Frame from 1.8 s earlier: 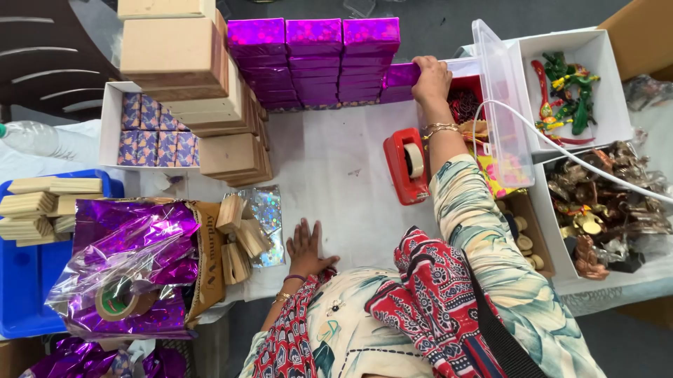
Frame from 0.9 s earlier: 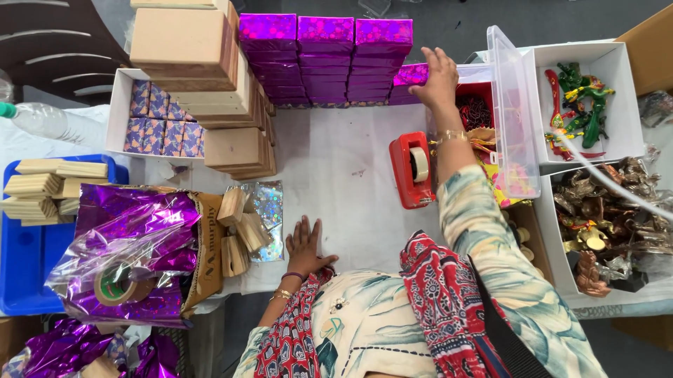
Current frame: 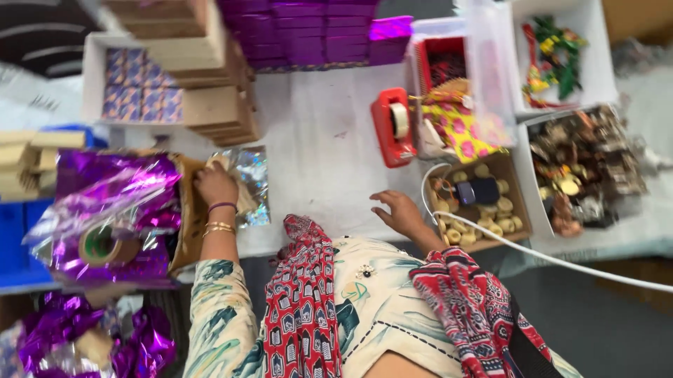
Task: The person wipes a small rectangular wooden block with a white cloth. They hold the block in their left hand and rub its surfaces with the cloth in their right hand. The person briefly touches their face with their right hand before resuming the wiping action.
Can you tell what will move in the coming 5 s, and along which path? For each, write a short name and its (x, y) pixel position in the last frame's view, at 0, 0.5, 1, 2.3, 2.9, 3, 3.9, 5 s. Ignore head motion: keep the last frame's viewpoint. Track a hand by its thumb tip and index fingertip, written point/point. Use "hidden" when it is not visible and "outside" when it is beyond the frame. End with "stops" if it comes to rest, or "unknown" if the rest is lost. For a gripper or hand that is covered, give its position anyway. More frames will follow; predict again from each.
small wooden block: (219, 166) (221, 156) (308, 181) hidden (324, 203) (315, 197) (306, 173) hidden
white cloth: (431, 142) (431, 142) (427, 136) (353, 183) (316, 185) (330, 180) (317, 183) (326, 199)
left hand: (229, 174)/(216, 166) (226, 167)/(214, 154) (300, 187)/(296, 175) outside (315, 201)/(302, 174) (317, 193)/(321, 175) (285, 177)/(317, 159) (315, 187)/(327, 173)
right hand: (373, 209)/(373, 199) (435, 212)/(437, 180) (418, 146)/(427, 142) (335, 224)/(323, 189) (322, 231)/(321, 172) (324, 237)/(320, 182) (329, 211)/(313, 198) (321, 198)/(304, 181)

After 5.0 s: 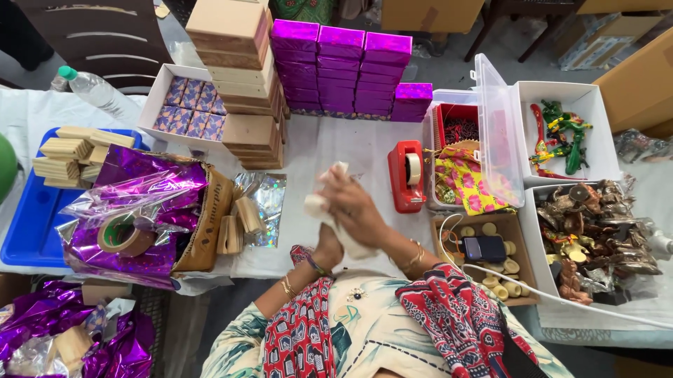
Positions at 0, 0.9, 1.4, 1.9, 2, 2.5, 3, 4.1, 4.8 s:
small wooden block: hidden hidden (338, 216) (335, 218) (337, 205) (338, 207) (321, 190) (318, 191) hidden
white cloth: (334, 208) (330, 193) (358, 201) (328, 188) (348, 172) (354, 191) (319, 215) (322, 212) (345, 189)
left hand: (326, 206)/(338, 197) (328, 206)/(343, 197) (320, 194)/(342, 200) (318, 198)/(331, 191) (317, 187)/(334, 181) (317, 192)/(338, 180) (295, 186)/(327, 177) (298, 193)/(321, 187) (336, 201)/(345, 189)
right hand: (330, 206)/(318, 188) (331, 206)/(319, 189) (361, 227)/(358, 215) (342, 203)/(335, 189) (351, 198)/(346, 186) (344, 205)/(346, 195) (334, 225)/(328, 199) (331, 222)/(315, 198) (341, 174)/(332, 157)

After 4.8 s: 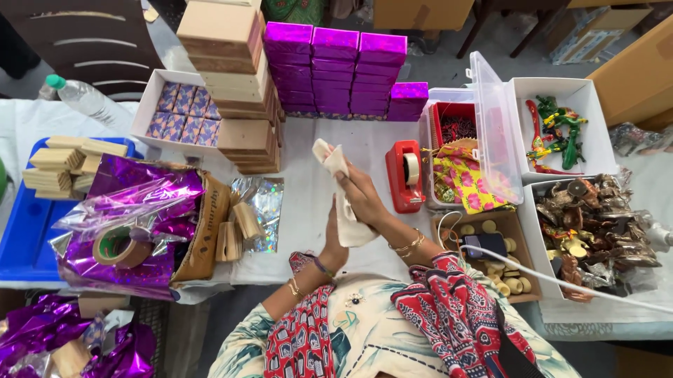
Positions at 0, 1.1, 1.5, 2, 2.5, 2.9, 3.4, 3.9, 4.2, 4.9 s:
white cloth: (343, 192) (332, 205) (335, 200) (328, 209) (327, 206) (320, 215) (326, 201) (314, 196) (325, 189) (315, 181)
left hand: (334, 203)/(343, 191) (292, 174)/(323, 175) (298, 182)/(329, 174) (295, 186)/(325, 186) (302, 183)/(332, 179) (303, 192)/(327, 189) (297, 183)/(329, 175) (313, 197)/(322, 181) (298, 187)/(318, 174) (322, 192)/(337, 177)
right hand: (339, 177)/(330, 160) (330, 214)/(323, 191) (336, 203)/(329, 184) (332, 215)/(325, 192) (333, 213)/(325, 191) (326, 217)/(321, 192) (329, 211)/(320, 193) (317, 213)/(303, 191) (323, 189)/(319, 183) (326, 196)/(316, 180)

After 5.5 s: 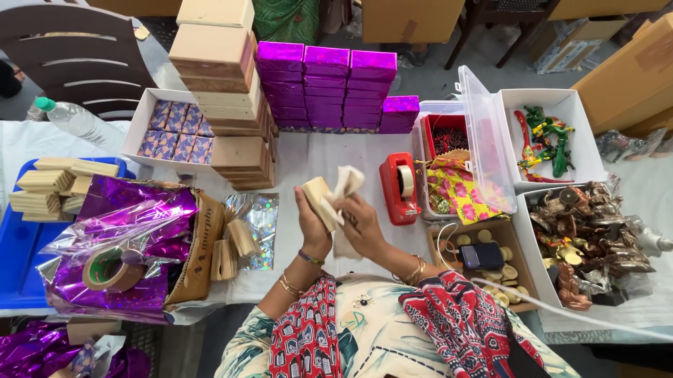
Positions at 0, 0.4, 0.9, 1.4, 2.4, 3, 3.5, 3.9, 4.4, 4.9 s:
small wooden block: (321, 204) (326, 192) (337, 196) (339, 202) (342, 215) (343, 200) (342, 203) (342, 206) (341, 210) (335, 195)
white cloth: (346, 194) (336, 200) (342, 200) (346, 195) (351, 186) (326, 217) (343, 191) (345, 190) (350, 181) (335, 212)
left hand: (295, 192)/(321, 183) (306, 186)/(335, 185) (322, 194)/(345, 198) (340, 210)/(351, 199) (322, 198)/(346, 193) (336, 208)/(339, 193) (333, 206)/(347, 196) (337, 207)/(350, 197) (320, 191)/(344, 186) (316, 191)/(344, 192)
right hand: (341, 213)/(338, 199) (334, 210)/(336, 204) (336, 212)/(334, 210) (340, 208)/(338, 206) (343, 202)/(341, 200) (329, 223)/(330, 221) (344, 190)/(346, 188) (342, 184)/(344, 184) (342, 190)/(347, 191) (334, 214)/(336, 212)

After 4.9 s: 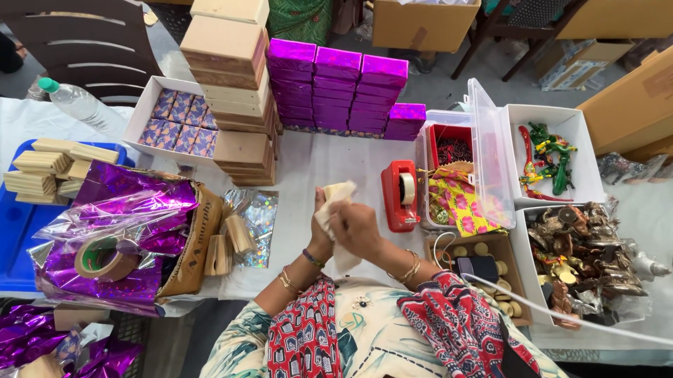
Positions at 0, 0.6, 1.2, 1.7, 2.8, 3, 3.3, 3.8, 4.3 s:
small wooden block: (334, 196) (335, 205) (336, 214) (329, 203) (333, 211) (330, 205) (340, 215) (342, 213) (344, 218)
white cloth: (334, 213) (338, 192) (350, 191) (340, 211) (354, 205) (357, 209) (343, 200) (347, 201) (349, 210)
left hand: (317, 191)/(344, 194) (327, 199)/(343, 188) (318, 194)/(345, 191) (313, 195)/(346, 193) (323, 195)/(336, 195) (319, 190)/(326, 190) (346, 212)/(341, 196) (358, 221)/(350, 203) (357, 222)/(350, 207)
right hand: (333, 215)/(336, 214) (338, 179)/(338, 179) (342, 198)/(341, 197) (331, 219)/(332, 219) (349, 228)/(353, 207) (359, 226)/(355, 218) (343, 203)/(348, 201) (357, 185)/(342, 174) (358, 191)/(337, 184)

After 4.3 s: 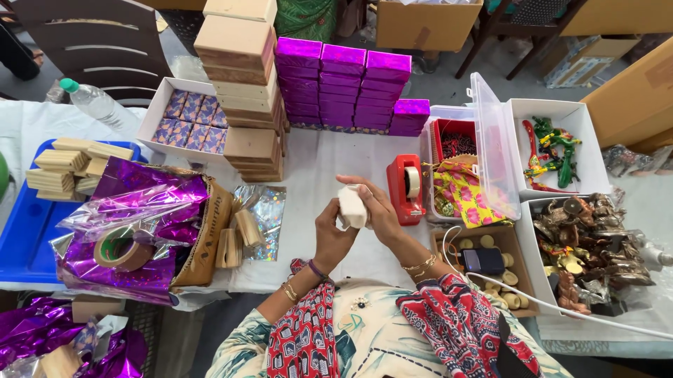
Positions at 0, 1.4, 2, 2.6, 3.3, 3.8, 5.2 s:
small wooden block: (348, 213) (352, 226) (355, 224) (341, 209) (338, 212) (330, 213) (340, 214)
white cloth: (352, 205) (346, 207) (350, 191) (328, 198) (342, 197) (316, 213) (336, 175)
left hand: (361, 218)/(354, 203) (333, 201)/(343, 185) (338, 200)/(351, 189) (319, 194)/(337, 180) (333, 198)/(339, 187) (315, 208)/(328, 199) (324, 191)/(336, 183)
right hand: (361, 186)/(341, 180) (348, 212)/(336, 201) (356, 209)/(346, 194) (334, 211)/(324, 201) (346, 221)/(342, 200) (325, 231)/(314, 218) (338, 191)/(333, 170)

